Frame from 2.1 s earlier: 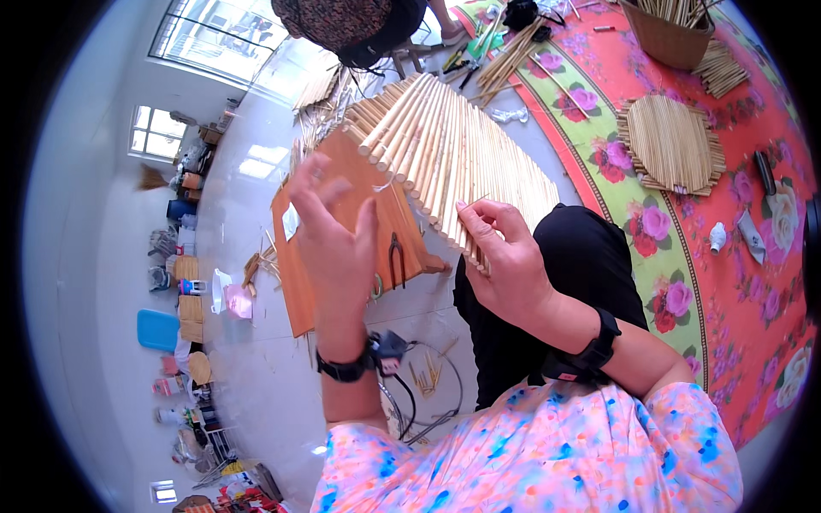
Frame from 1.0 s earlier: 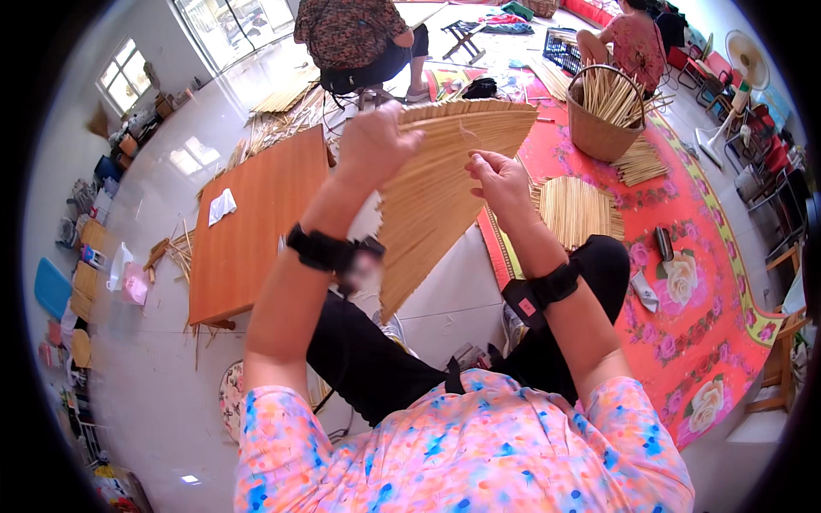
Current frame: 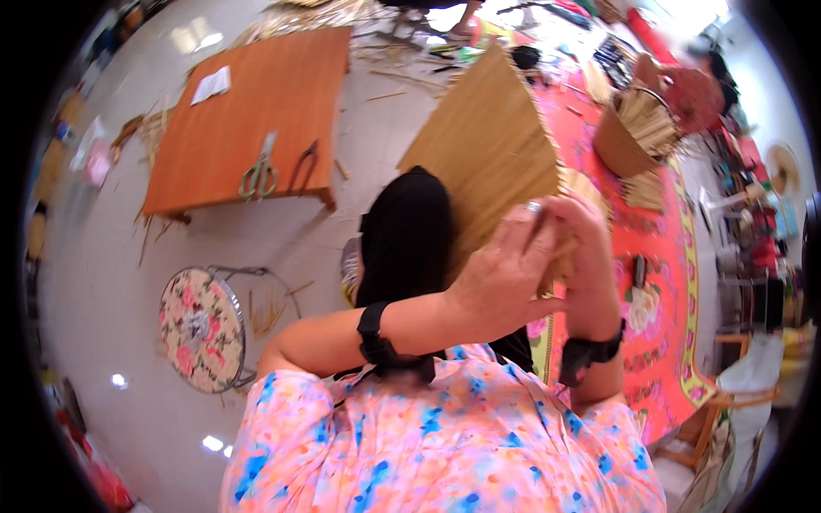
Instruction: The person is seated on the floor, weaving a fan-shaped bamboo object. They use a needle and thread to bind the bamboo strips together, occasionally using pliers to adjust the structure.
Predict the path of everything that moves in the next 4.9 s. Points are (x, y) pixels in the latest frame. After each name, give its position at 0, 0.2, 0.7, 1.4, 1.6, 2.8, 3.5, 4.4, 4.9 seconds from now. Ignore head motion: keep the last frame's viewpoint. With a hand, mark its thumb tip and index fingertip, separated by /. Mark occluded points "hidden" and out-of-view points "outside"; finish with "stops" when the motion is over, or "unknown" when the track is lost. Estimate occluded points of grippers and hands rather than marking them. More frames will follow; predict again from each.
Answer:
woven bamboo stick panel: (485, 160) (501, 179) (487, 168) (492, 164) (490, 163) (488, 152) (488, 152) (488, 152) (505, 190)
dark metal pliers: (304, 167) (304, 167) (315, 168) (496, 188) (507, 187) (468, 132) (316, 157) stops
needle with white thread: hidden hidden hidden (534, 162) (534, 162) (490, 110) (550, 139) (534, 71) (505, 115)
left hand: (551, 293)/(554, 212) (454, 164)/(442, 127) (317, 173)/(309, 175) (489, 227)/(480, 225) (502, 226)/(491, 222) (464, 192)/(446, 194) (321, 165)/(311, 150) (534, 120)/(540, 116) (497, 43)/(512, 58)
right hand: (553, 207)/(548, 204) (573, 198)/(568, 188) (569, 184)/(556, 187) (549, 150)/(567, 184) (550, 149)/(569, 180) (527, 115)/(520, 106) (582, 101)/(565, 97) (531, 81)/(514, 68) (543, 130)/(544, 125)

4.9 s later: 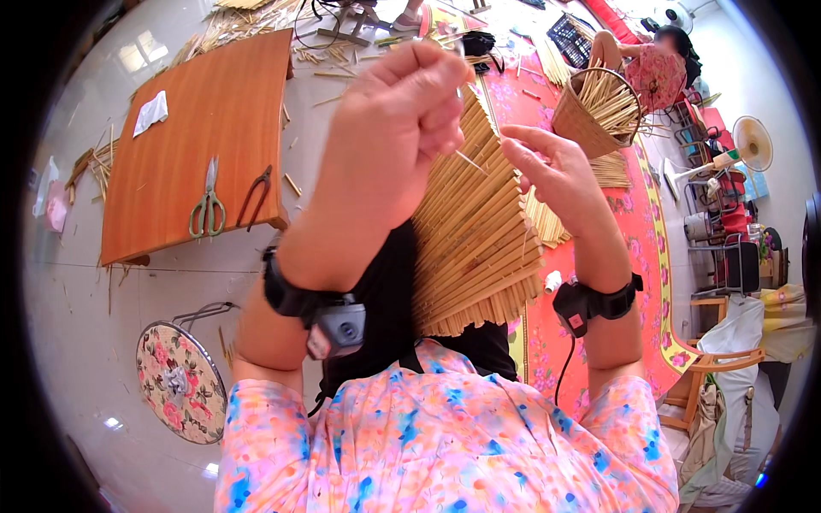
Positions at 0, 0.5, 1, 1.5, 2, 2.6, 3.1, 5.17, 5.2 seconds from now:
woven bamboo stick panel: (464, 212) (457, 204) (440, 188) (449, 188) (455, 185) (456, 176) (456, 173) (416, 190) (417, 190)
needle with white thread: (459, 141) (451, 130) (397, 114) (365, 110) (456, 180) (474, 185) (476, 183) (426, 188) (428, 188)
left hand: (447, 57)/(466, 75) outside outside (188, 19)/outside (425, 175)/(424, 171) (448, 195)/(457, 185) (448, 194)/(456, 186) (381, 193)/(406, 181) (383, 193)/(408, 181)
right hand: (504, 145)/(504, 134) (491, 153)/(493, 131) (500, 152)/(501, 137) (523, 161)/(519, 155) (525, 173)/(510, 182) (520, 172)/(525, 192) (518, 169)/(530, 194) (457, 233)/(455, 164) (460, 233)/(457, 163)

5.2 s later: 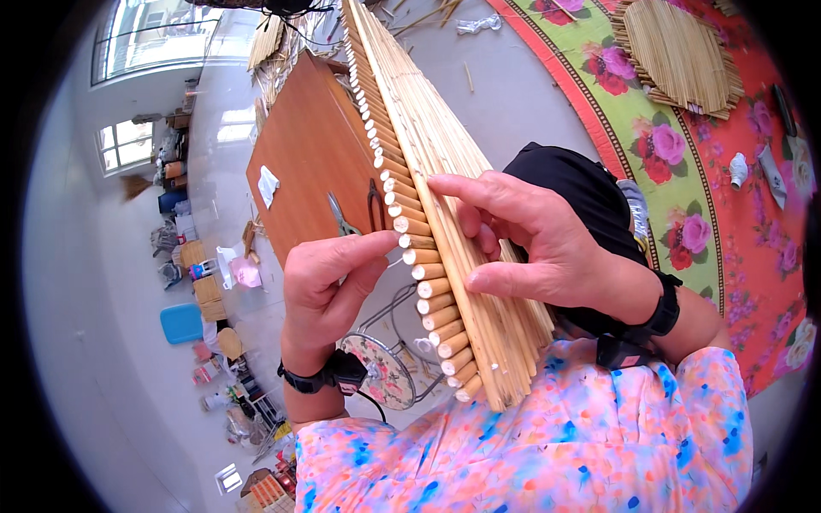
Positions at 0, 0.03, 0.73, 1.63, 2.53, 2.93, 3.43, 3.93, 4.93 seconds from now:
woven bamboo stick panel: (443, 205) (443, 203) (460, 195) (465, 195) (449, 208) (463, 197) (473, 186) (464, 182) (468, 179)
needle with white thread: (395, 258) (395, 258) (436, 234) (527, 211) (491, 251) (470, 243) (453, 231) (446, 231) (437, 243)
left hand: (377, 264)/(390, 241) (378, 264)/(392, 240) (400, 258)/(437, 222) (456, 261)/(471, 247) (433, 284)/(444, 273) (429, 265)/(441, 256) (425, 248)/(437, 238) (425, 244)/(440, 233) (421, 250)/(428, 241)
right hand: (461, 288)/(431, 183) (464, 287)/(433, 180) (506, 287)/(466, 168) (522, 232)/(524, 185) (527, 320)/(492, 194) (521, 301)/(484, 199) (506, 281)/(477, 191) (500, 285)/(469, 194) (499, 289)/(470, 186)

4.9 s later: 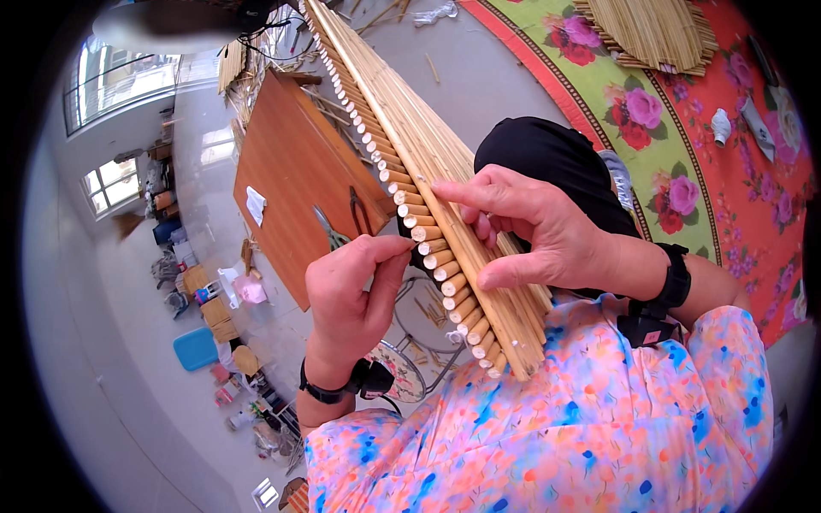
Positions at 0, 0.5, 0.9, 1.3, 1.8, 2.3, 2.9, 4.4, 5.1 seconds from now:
woven bamboo stick panel: (430, 186) (431, 190) (429, 191) (430, 183) (422, 173) (418, 198) (435, 98) (379, 144) (354, 168)
dark metal pliers: (359, 210) (359, 210) (359, 210) (359, 210) (359, 210) hidden hidden (346, 208) (372, 249)
needle with white thread: (414, 246) (420, 235) (470, 216) (476, 211) (477, 208) (383, 176) stops
left hand: (400, 257)/(404, 248) (405, 253)/(411, 243) (411, 243)/(415, 230) (413, 247)/(416, 240) (417, 234)/(403, 218) (361, 191)/(391, 126) (312, 121)/(289, 117) (351, 192)/(342, 191) (434, 255)/(431, 248)
right hand: (475, 283)/(433, 193) (480, 283)/(437, 196) (478, 287)/(436, 197) (480, 284)/(435, 195) (477, 282)/(437, 192) (498, 284)/(457, 232) (497, 353)/(473, 334) (361, 116)/(385, 68) (338, 163)/(358, 116)

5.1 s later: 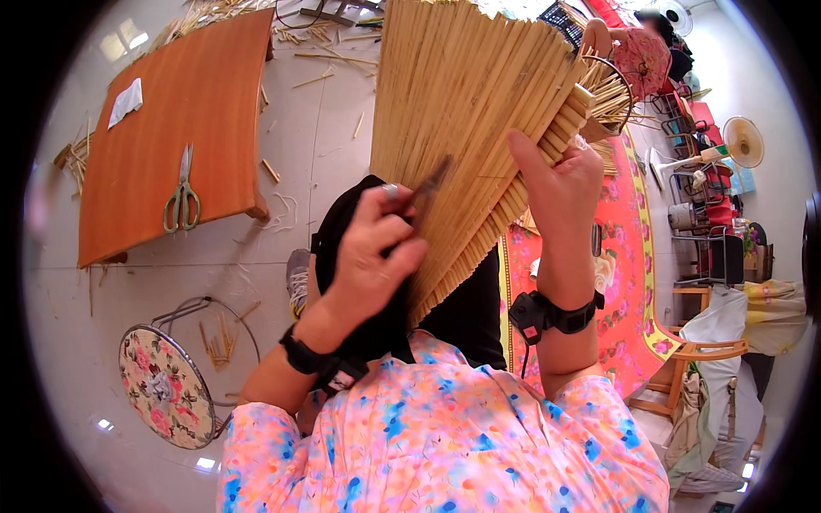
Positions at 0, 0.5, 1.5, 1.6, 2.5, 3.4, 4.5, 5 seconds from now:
dark metal pliers: (425, 195) (470, 207) (248, 181) (236, 166) stops
needle with white thread: (490, 177) (501, 176) (467, 193) (467, 193) (489, 179) (447, 95) (411, 232) (455, 243)
left hand: (419, 244)/(415, 238) (466, 243)/(455, 235) (256, 182)/(253, 185) (246, 173)/(237, 174) (482, 186)/(471, 172) (391, 66)/(422, 71) (391, 112)/(434, 129) (458, 309)/(481, 317)
right hand: (515, 129)/(516, 122) (510, 126)/(512, 118) (503, 126)/(514, 122) (500, 129)/(516, 126) (500, 130)/(515, 127) (500, 138)/(518, 127) (415, 276)/(403, 274) (474, 274)/(454, 266)

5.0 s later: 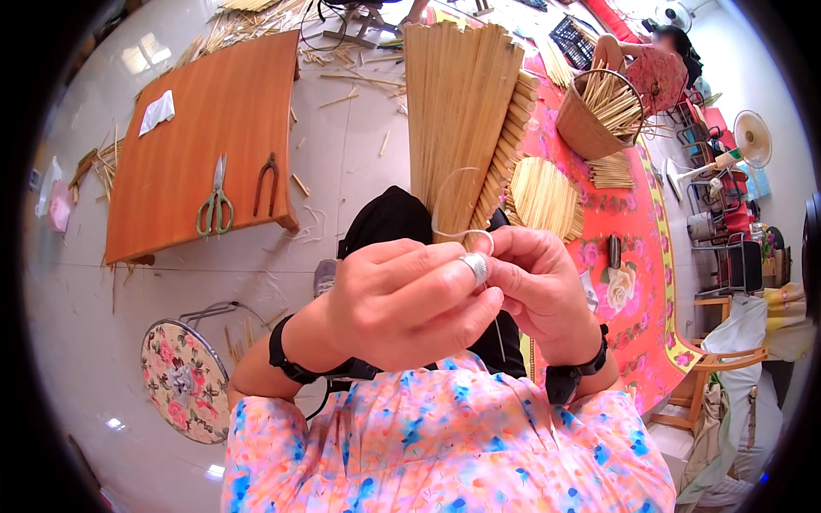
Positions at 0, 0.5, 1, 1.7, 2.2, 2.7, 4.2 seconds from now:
woven bamboo stick panel: (462, 141) (462, 146) (467, 149) (484, 144) (458, 134) (471, 118) (471, 127)
needle with white thread: (468, 235) (381, 203) (340, 124) (436, 179) hidden hidden (482, 179)
left hand: (471, 292)/(490, 294) (341, 168)/(342, 158) (192, 72)/(214, 54) (387, 139)/(398, 133) unknown
right hand: (485, 259)/(467, 254) (473, 209)/(530, 158) (469, 196)/(502, 203) (502, 201)/(512, 195) (463, 191)/(491, 151) (464, 197)/(490, 159) (479, 200)/(504, 217)

